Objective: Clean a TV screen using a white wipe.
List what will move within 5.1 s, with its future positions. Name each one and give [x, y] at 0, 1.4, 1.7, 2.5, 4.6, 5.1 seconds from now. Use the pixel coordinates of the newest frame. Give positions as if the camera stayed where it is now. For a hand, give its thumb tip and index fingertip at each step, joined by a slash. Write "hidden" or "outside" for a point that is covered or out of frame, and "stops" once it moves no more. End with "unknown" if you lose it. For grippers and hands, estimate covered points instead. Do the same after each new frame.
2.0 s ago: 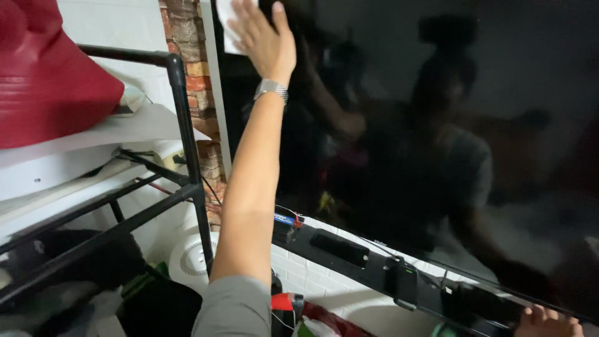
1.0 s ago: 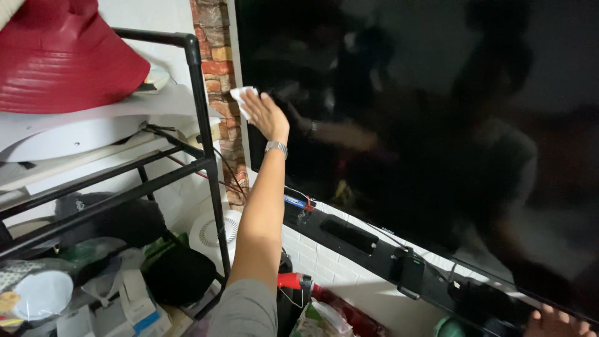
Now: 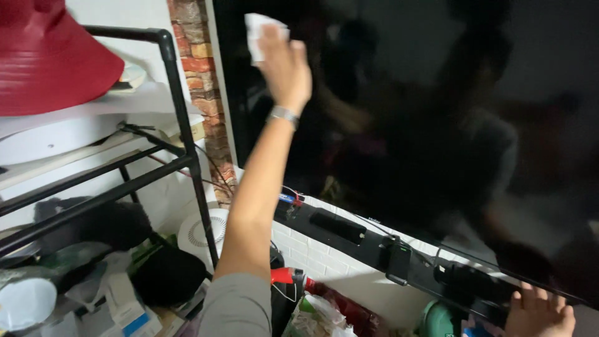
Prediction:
white wipe: [263, 36] [268, 54] [362, 62] [274, 66] hidden [228, 64]
left hand: [298, 44]/[272, 25] [304, 45]/[273, 37] [394, 99]/[371, 59] [312, 63]/[279, 53] unknown
right hand: [568, 305]/[550, 292] [560, 299]/[544, 287] [558, 300]/[543, 277] [559, 301]/[546, 292] [558, 304]/[543, 287] [554, 313]/[540, 297]

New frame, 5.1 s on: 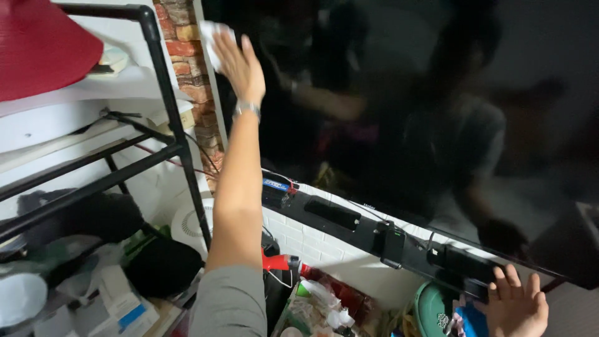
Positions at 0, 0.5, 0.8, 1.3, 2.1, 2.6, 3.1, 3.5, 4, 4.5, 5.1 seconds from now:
white wipe: [216, 44] [282, 140] [377, 138] [285, 103] [314, 75] [266, 90] [260, 154] [366, 181] [374, 206] [379, 217] [373, 225]
left hand: [247, 42]/[221, 30] [314, 141]/[287, 130] [413, 167]/[387, 135] [315, 102]/[292, 88] [357, 96]/[328, 70] [296, 96]/[273, 79] [286, 150]/[264, 144] [380, 199]/[372, 177] [366, 209]/[364, 195] [364, 230]/[366, 220] [357, 225]/[361, 221]
right hand: [541, 294]/[528, 279] [511, 289]/[496, 268] [508, 296]/[489, 274] [509, 313]/[490, 291] [486, 302]/[466, 284] [505, 319]/[485, 299] [478, 305]/[460, 291] [467, 303]/[449, 292] [444, 293]/[431, 285] [378, 248]/[386, 241] [385, 226]/[383, 228]

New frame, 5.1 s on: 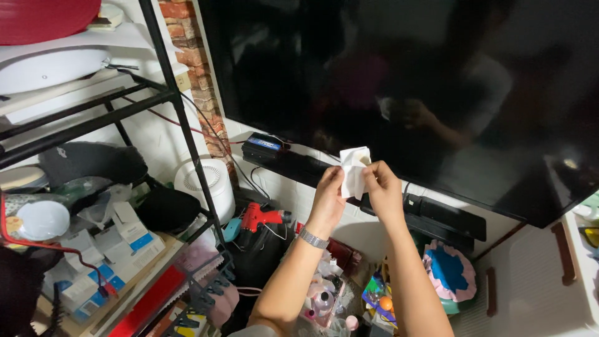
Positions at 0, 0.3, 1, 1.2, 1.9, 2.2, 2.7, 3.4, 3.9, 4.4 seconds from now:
white wipe: [355, 171] [360, 164] [355, 166] [346, 173] [346, 180] [345, 180] [344, 180] [265, 112] [326, 110] [328, 97]
left hand: [340, 172]/[345, 170] [348, 176]/[351, 162] [339, 171]/[353, 160] [329, 169]/[346, 166] [334, 173]/[341, 168] [330, 170]/[342, 166] [343, 174]/[347, 167] [279, 122]/[271, 102] [320, 109]/[318, 104] [331, 106]/[329, 88]
right hand: [364, 171]/[363, 173] [354, 165]/[360, 165] [346, 179]/[351, 175] [350, 178]/[351, 178] [357, 166]/[357, 166] [354, 167]/[359, 167] [352, 166]/[356, 167] [377, 191]/[375, 192] [385, 220]/[380, 224] [378, 224]/[373, 228]

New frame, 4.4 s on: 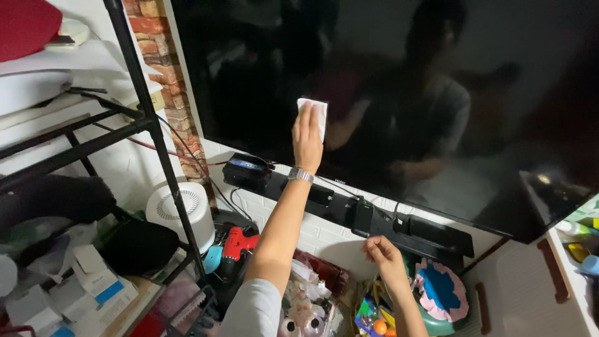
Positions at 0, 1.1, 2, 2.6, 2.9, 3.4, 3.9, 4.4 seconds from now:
white wipe: [314, 116] [407, 130] [429, 127] [290, 94] [421, 138] [309, 65] [347, 95] [276, 64]
left hand: [317, 125]/[314, 107] [411, 160]/[411, 125] [438, 164]/[433, 119] [315, 95]/[285, 85] [437, 164]/[415, 125] [336, 76]/[304, 60] [382, 116]/[348, 88] [306, 71]/[275, 56]
right hand: [369, 243]/[365, 248] [431, 235]/[430, 227] [477, 226]/[462, 205] [473, 226]/[459, 213] [477, 223]/[459, 214] [478, 226]/[460, 226] [469, 222]/[456, 223] [466, 224]/[455, 225]

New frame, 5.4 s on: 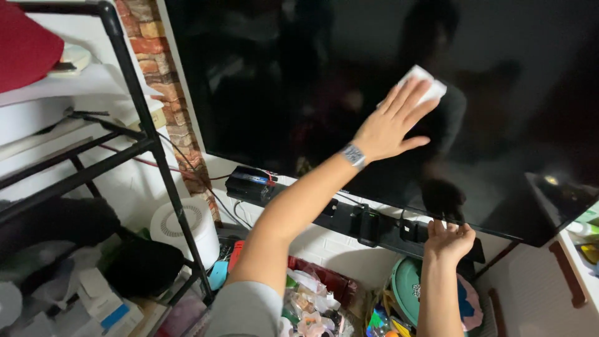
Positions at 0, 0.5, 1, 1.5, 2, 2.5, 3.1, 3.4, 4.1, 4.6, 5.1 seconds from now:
white wipe: [417, 87] [270, 48] [282, 54] [308, 49] [338, 111] [234, 34] [240, 28] [199, 30] [203, 12] [207, 28] [212, 43]
left hand: [425, 133]/[421, 84] [321, 53]/[284, 36] [320, 72]/[287, 50] [346, 71]/[313, 45] [367, 131]/[338, 102] [270, 38]/[236, 21] [279, 42]/[240, 18] [228, 31]/[195, 21] [239, 15]/outside [244, 30]/[205, 16] [247, 47]/[212, 31]

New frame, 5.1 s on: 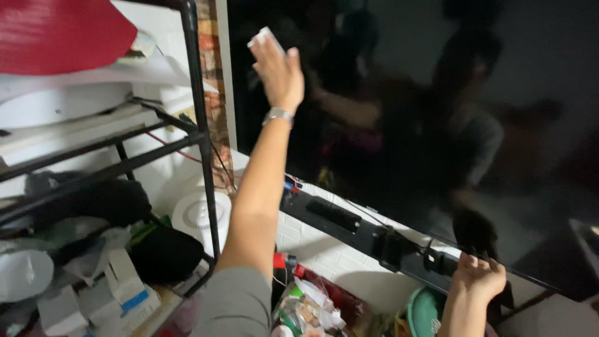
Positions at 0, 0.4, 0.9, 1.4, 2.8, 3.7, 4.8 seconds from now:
white wipe: [264, 43] [261, 147] [345, 143] [311, 159] [397, 193] [549, 119] outside
left hand: [296, 51]/[266, 32] [279, 137]/[254, 136] [371, 161]/[349, 135] [342, 166]/[314, 152] [350, 213]/[347, 190] [366, 228]/[358, 198] [368, 230]/[362, 197]
right hand: [494, 259]/[485, 248] [495, 262]/[485, 253] [487, 256]/[483, 262] [482, 255]/[476, 256] [388, 187]/[394, 172] [490, 133]/[522, 112] outside

